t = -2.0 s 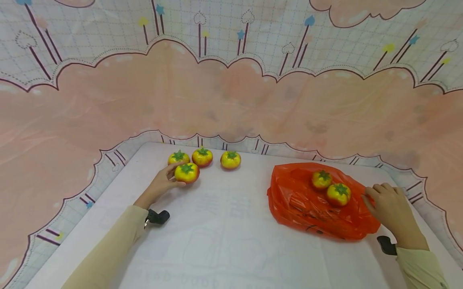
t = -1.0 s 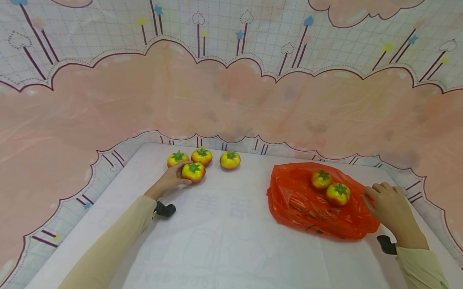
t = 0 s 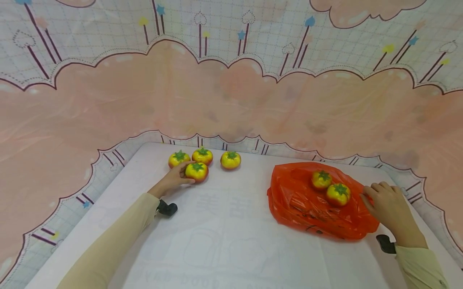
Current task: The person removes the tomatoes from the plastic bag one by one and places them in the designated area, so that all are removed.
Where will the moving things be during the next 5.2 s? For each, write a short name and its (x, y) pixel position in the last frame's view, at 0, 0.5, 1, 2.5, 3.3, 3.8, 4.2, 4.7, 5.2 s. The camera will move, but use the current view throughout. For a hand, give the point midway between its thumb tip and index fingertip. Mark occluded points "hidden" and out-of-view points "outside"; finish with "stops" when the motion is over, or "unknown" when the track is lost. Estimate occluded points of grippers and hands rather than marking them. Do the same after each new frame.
left hand: (191, 171) (191, 170) (191, 170) (176, 168) (192, 156) (219, 155) (248, 156) (283, 161) (309, 167)

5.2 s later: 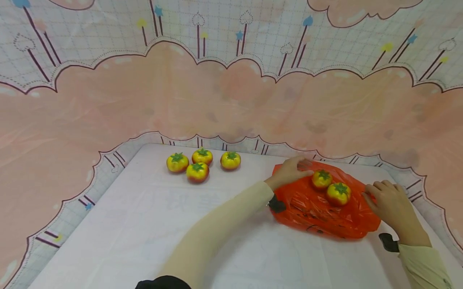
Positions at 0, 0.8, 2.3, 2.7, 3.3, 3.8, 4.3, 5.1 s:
left hand: (309, 167) (332, 182) (338, 190) (338, 193) (341, 197) stops

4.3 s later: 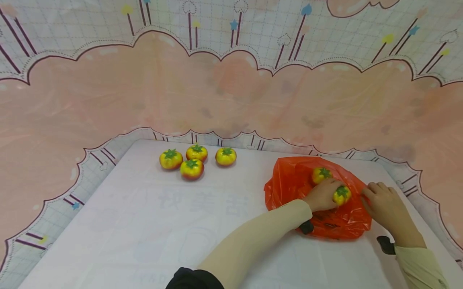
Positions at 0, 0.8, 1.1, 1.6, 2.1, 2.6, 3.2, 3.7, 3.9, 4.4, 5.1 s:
yellow-red tomato: (341, 194) (342, 195) (339, 196) (336, 196) (335, 197) (335, 195) (330, 198) (327, 198) (327, 198) (328, 195) (326, 193)
left hand: (338, 195) (338, 196) (335, 195) (330, 195) (330, 197) (329, 194) (325, 197) (320, 196) (320, 197) (322, 194) (318, 191)

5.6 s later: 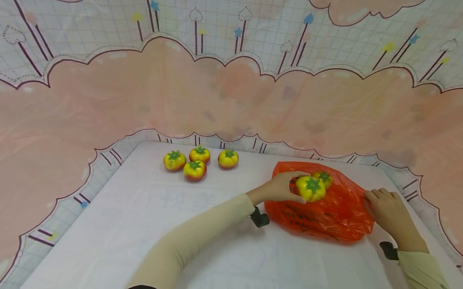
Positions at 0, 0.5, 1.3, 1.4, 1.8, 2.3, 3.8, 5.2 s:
yellow-red tomato: (310, 189) (291, 185) (256, 177) (252, 176) (237, 171) (215, 168) (171, 171) (168, 177)
left hand: (303, 189) (284, 184) (249, 176) (245, 175) (230, 170) (207, 167) (164, 171) (161, 176)

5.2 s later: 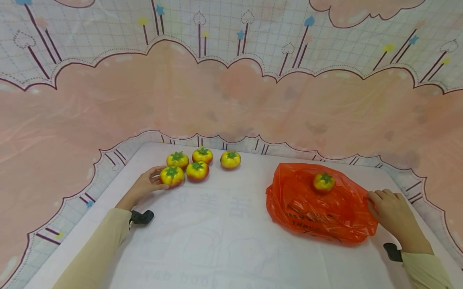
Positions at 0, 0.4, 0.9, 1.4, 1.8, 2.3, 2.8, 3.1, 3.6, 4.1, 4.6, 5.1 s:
left hand: (164, 176) (163, 175) (156, 168) (161, 154) (181, 151) (222, 153) (273, 160) (294, 161) (317, 166) (322, 178) (321, 182) (319, 183)

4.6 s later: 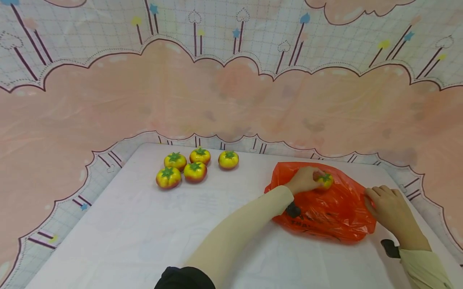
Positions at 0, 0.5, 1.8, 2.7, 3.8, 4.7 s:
yellow-red tomato: (325, 181) (324, 180) (324, 179) (326, 183) (326, 187) (326, 190)

